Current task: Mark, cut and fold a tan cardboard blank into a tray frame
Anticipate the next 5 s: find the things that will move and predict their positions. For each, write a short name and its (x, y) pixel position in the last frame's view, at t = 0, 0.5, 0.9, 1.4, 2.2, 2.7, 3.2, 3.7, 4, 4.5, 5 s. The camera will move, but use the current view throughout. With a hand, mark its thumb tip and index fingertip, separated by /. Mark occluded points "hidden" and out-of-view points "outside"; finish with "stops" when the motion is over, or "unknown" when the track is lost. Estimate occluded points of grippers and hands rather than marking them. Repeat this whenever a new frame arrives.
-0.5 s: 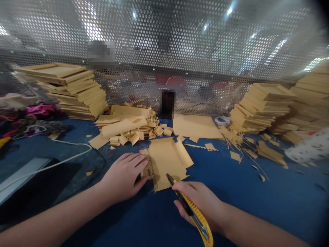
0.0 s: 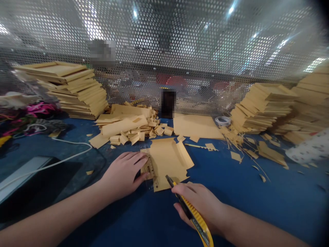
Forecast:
yellow utility knife: (193, 212) (193, 213) (193, 214) (192, 214) (192, 215) (188, 221) (183, 219) (178, 223) (176, 227) stops
clear plastic ruler: (148, 169) (149, 173) (151, 175) (152, 178) (153, 179) (152, 180) (152, 181) stops
left hand: (148, 173)/(149, 159) (147, 180)/(155, 166) (149, 186)/(155, 168) (150, 197)/(157, 175) (150, 204)/(158, 173) (148, 204)/(157, 172) (148, 202)/(157, 175) stops

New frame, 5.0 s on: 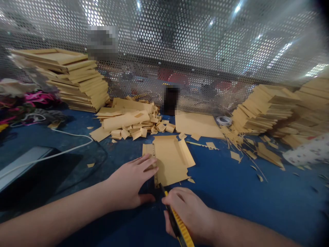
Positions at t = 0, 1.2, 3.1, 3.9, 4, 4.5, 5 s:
yellow utility knife: (178, 222) (188, 204) (187, 210) (188, 215) (197, 208) (187, 205) (188, 203)
clear plastic ruler: (155, 178) (151, 173) (138, 166) (127, 152) stops
left hand: (150, 198)/(158, 171) (148, 202)/(158, 187) (140, 167)/(138, 156) (143, 185)/(150, 176) (144, 187)/(150, 180) (145, 188)/(148, 183) (145, 189)/(147, 182)
right hand: (168, 215)/(168, 215) (174, 192)/(169, 184) (173, 203)/(166, 192) (171, 212)/(164, 198) (178, 202)/(171, 190) (173, 200)/(167, 189) unknown

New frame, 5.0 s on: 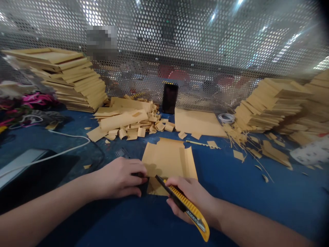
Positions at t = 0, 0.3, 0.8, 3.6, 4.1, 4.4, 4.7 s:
yellow utility knife: (185, 209) (186, 207) (186, 206) (184, 225) (180, 208) (182, 203) (181, 204)
clear plastic ruler: (121, 153) (121, 153) (121, 153) (121, 153) (129, 154) (134, 186) (134, 186)
left hand: (141, 193)/(144, 185) (141, 193)/(143, 185) (141, 190)/(145, 185) (140, 191)/(142, 186) (142, 197)/(139, 189) (148, 191)/(153, 180) (145, 182)/(152, 182)

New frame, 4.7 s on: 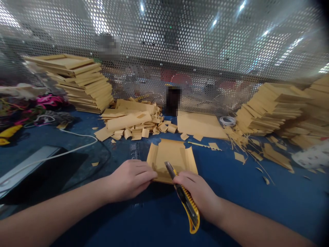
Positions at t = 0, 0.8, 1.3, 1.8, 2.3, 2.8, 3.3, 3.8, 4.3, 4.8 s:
tan cardboard blank: (171, 161) (170, 163) (172, 165) (165, 173) (163, 168) (158, 169) (160, 174) (159, 177) (162, 179) (164, 182)
yellow utility knife: (184, 197) (190, 206) (209, 156) (207, 164) (219, 185) stops
left hand: (150, 179)/(156, 179) (136, 145)/(138, 135) (147, 170)/(153, 164) (144, 168)/(140, 171) (159, 151)/(161, 142) (152, 149)/(152, 145) (153, 152)/(153, 149) (153, 152)/(153, 150) (150, 153)/(155, 153) (152, 160)/(157, 159)
right hand: (177, 187)/(172, 188) (180, 196)/(176, 190) (203, 158)/(205, 143) (203, 162)/(204, 157) (197, 192)/(192, 186) (197, 189)/(191, 192) (198, 198)/(194, 192) (173, 134)/(171, 126) (181, 151)/(178, 150) (179, 162)/(176, 160)

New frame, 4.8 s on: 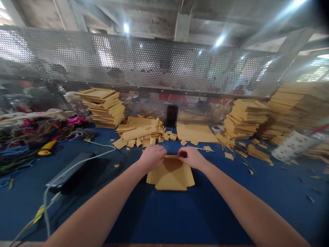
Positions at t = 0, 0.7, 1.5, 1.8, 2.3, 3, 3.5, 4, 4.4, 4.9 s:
tan cardboard blank: (171, 174) (172, 176) (171, 178) (171, 178) (170, 177) (163, 170) (163, 170) (163, 169) (164, 169) (164, 165)
left hand: (161, 158)/(165, 157) (164, 158)/(170, 158) (164, 161)/(170, 163) (164, 161)/(170, 163) (163, 160)/(169, 161) (163, 156)/(168, 157) (164, 157)/(167, 158) (163, 159)/(167, 159) (163, 159)/(168, 159) (164, 157)/(168, 156)
right hand: (181, 158)/(179, 157) (182, 160)/(177, 159) (181, 163)/(178, 164) (182, 162)/(177, 163) (180, 161)/(176, 163) (171, 197)/(168, 193) (169, 188)/(166, 183) (168, 182)/(164, 182) (168, 184)/(165, 181) (168, 179)/(162, 174)

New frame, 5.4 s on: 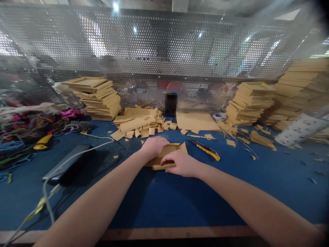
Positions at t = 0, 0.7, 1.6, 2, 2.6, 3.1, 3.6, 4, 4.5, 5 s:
left hand: (164, 147)/(168, 146) (168, 148)/(170, 143) (161, 149)/(165, 147) (161, 148)/(165, 147) (167, 161)/(165, 161) (166, 171)/(167, 166) (166, 165)/(168, 165) (167, 170)/(166, 165) (166, 174)/(168, 167) (165, 175)/(164, 166)
right hand: (167, 171)/(161, 166) (168, 163)/(165, 164) (169, 168)/(169, 166) (173, 167)/(169, 167) (173, 166)/(169, 166) (174, 165)/(171, 166) (174, 163)/(172, 165) (176, 171)/(176, 168) (176, 173)/(177, 168) (177, 169)/(178, 167)

